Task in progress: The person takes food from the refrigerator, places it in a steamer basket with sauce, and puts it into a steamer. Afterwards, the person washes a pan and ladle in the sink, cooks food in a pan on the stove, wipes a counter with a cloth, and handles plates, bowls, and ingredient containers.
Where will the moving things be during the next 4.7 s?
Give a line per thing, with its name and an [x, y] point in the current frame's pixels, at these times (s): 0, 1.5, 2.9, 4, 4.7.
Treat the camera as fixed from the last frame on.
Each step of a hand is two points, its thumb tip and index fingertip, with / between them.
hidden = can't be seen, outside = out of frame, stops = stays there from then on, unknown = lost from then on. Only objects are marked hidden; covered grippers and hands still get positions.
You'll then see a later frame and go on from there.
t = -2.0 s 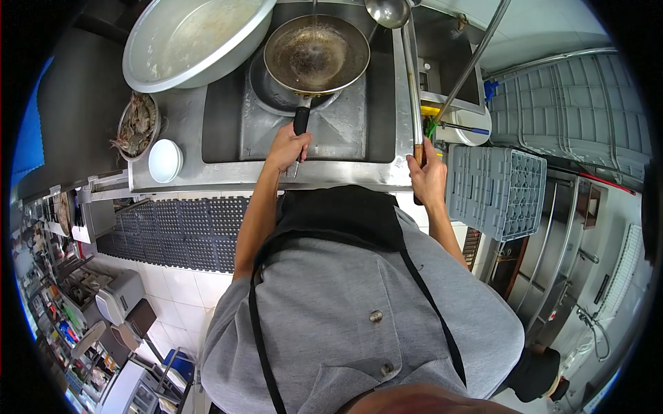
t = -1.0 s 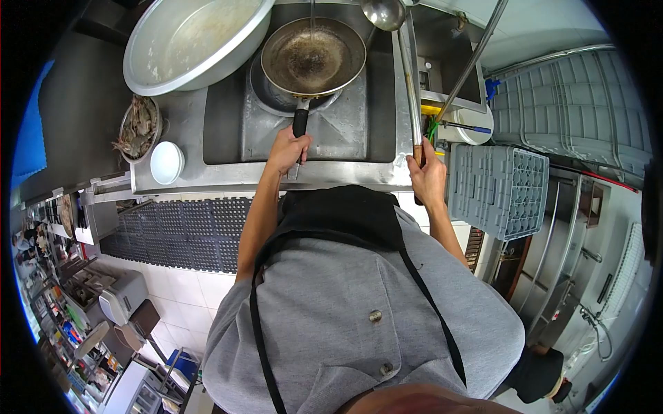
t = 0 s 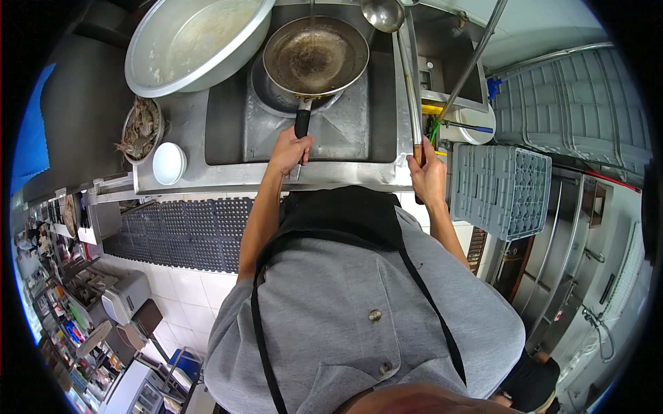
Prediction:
frying pan with black handle: [315, 58] [296, 86] [175, 307] [78, 273] [59, 217]
long steel ladle with wooden handle: [408, 83] [341, 108] [195, 287] [80, 271] [60, 231]
left hand: [313, 140]/[308, 139] [336, 184]/[330, 185] [231, 319]/[232, 320] [94, 291]/[95, 293] [65, 246]/[66, 247]
right hand: [411, 158]/[425, 140] [403, 148]/[389, 138] [273, 119]/[277, 122] [93, 272]/[86, 267] [72, 253]/[68, 244]

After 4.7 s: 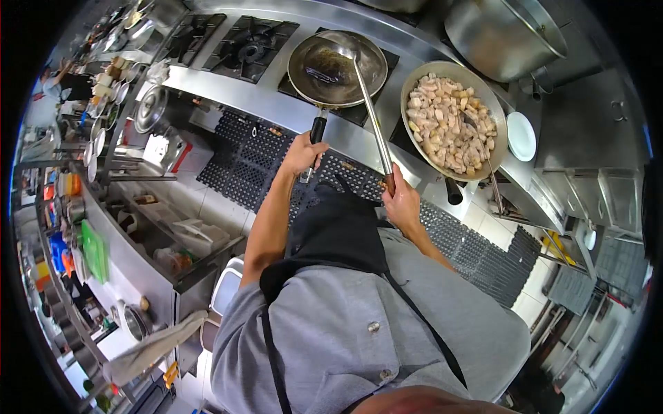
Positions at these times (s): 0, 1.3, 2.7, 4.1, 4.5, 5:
long steel ladle with wooden handle: [370, 109] [330, 56] [244, 62] stops
red and yellow utility lighter: hidden hidden [205, 233] [124, 402] [109, 386] [111, 387]
left hand: [328, 146]/[321, 148] [255, 221]/[250, 220] [212, 243]/[207, 232] [128, 403]/[129, 408] [110, 387]/[112, 392] [145, 295]/[141, 301]
right hand: [388, 192]/[396, 164] [303, 142]/[310, 116] [209, 103]/[212, 89] [199, 255]/[193, 248] [232, 286]/[221, 277] [227, 267]/[219, 257]

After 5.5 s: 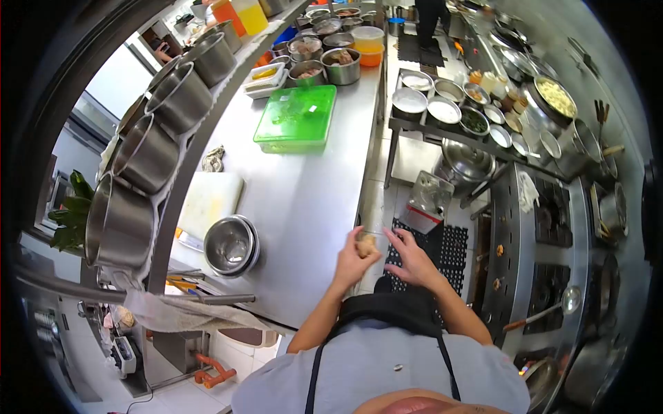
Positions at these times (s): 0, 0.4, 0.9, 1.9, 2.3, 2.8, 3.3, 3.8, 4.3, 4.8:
piece of ginger: [366, 246] [332, 69] [271, 12] hidden hidden hidden hidden hidden hidden hidden
long beige towel: [192, 314] [192, 314] [192, 314] [210, 330] [225, 350] [255, 399] [201, 390] [232, 359] [217, 328] [176, 316]
left hand: [376, 254]/[358, 227] [322, 217]/[304, 206] [329, 241]/[323, 241] [353, 409]/[350, 409] outside/[271, 409] [252, 405]/[249, 391] [209, 391]/[202, 384] [269, 387]/[270, 386] [247, 383]/[251, 381] [176, 345]/[178, 346]
right hand: [393, 263]/[393, 235] [324, 73]/[329, 63] [271, 9]/[269, 2] [180, 319]/[176, 302] [199, 338]/[196, 324] [279, 413]/[276, 402] outside/[320, 412] [360, 402]/[360, 397] [217, 365]/[218, 350] [169, 312]/[171, 314]

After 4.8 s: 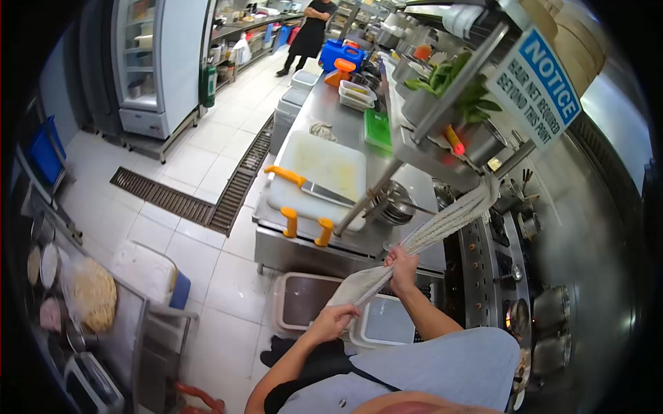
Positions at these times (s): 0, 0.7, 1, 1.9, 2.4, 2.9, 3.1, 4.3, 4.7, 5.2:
long beige towel: [420, 240] [393, 226] [368, 216] [326, 196] [329, 152] stops
white plate: hidden hidden hidden hidden hidden hidden [308, 193] [284, 167] [275, 116] [340, 124]
left hand: [351, 316]/[358, 314] [288, 231]/[293, 237] [276, 211]/[279, 218] [267, 177]/[267, 183] [242, 170]/[248, 178] [200, 196]/[197, 204] [199, 189]/[196, 195] [321, 118]/[318, 123] [319, 113]/[319, 118] [285, 94]/[289, 94]
right hand: [393, 245]/[398, 246] [368, 206]/[380, 207] [323, 205]/[341, 208] [288, 177]/[308, 191] [245, 158]/[255, 163] [271, 171]/[271, 180] [292, 163]/[288, 171] [292, 145]/[295, 150] [291, 101]/[295, 105] [333, 95]/[339, 102]

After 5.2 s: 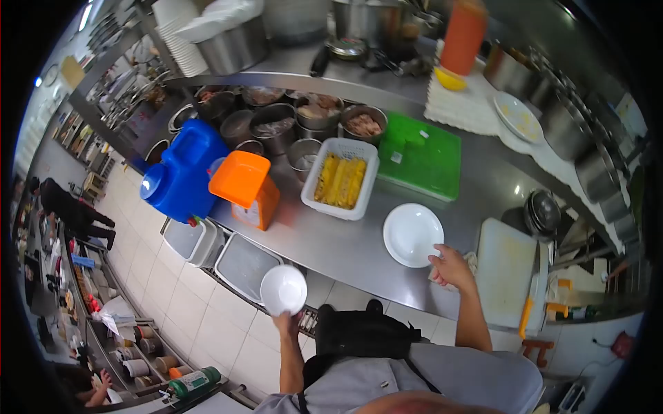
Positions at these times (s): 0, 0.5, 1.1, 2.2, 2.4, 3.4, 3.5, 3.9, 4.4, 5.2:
white plate: [413, 235] [416, 240] [416, 240] [416, 240] [416, 240] [416, 240] [416, 240] [416, 240] [414, 248] [482, 202]
white bowl: [283, 290] [234, 290] [214, 285] [234, 275] [254, 275] [419, 222] [420, 224] [424, 222] [429, 227] hidden
white paper liner: hidden [179, 29] [166, 44] [345, 135] [382, 161] [426, 254] [426, 255] [423, 253] hidden hidden
left hand: [289, 312]/[277, 300] [234, 311]/[224, 297] [216, 306]/[209, 293] [231, 297]/[223, 280] [246, 292]/[238, 276] [401, 239]/[398, 223] [403, 239]/[400, 225] [406, 237]/[403, 223] [404, 231]/[406, 218] [464, 177]/[465, 166]
right hand: [430, 257]/[431, 244] [192, 21]/[195, 16] [179, 46]/[180, 45] [231, 5]/outside [398, 198]/[398, 191] [419, 270]/[422, 263] [419, 272]/[422, 262] [413, 274]/[421, 258] [447, 238]/[451, 234] [501, 194]/[505, 192]

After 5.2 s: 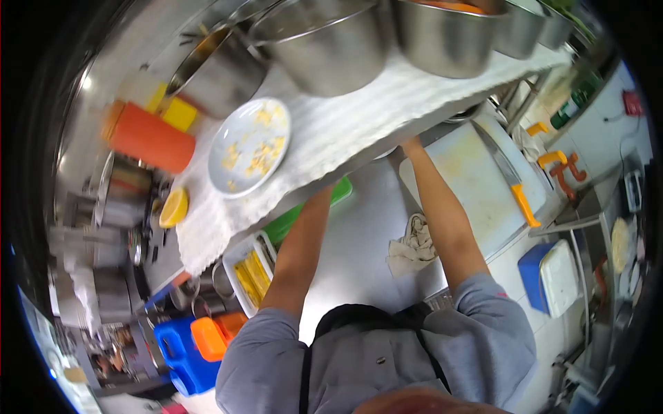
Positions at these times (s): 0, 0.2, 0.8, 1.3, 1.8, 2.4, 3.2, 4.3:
white plate: [381, 153] [371, 137] stops
crumpled off-white rag: [412, 245] [412, 245] [361, 206] [371, 268] [403, 250] stops
left hand: [342, 154]/[334, 143] [364, 244]/[357, 227] [330, 362]/[324, 352] [360, 397]/[364, 390] outside unknown
right hand: [389, 128]/[393, 118] [390, 186]/[391, 174] [354, 231]/[352, 211] [379, 292]/[367, 283] [427, 379]/[420, 373] [488, 370]/[485, 361] [518, 341]/[515, 331] [593, 173]/[589, 163]

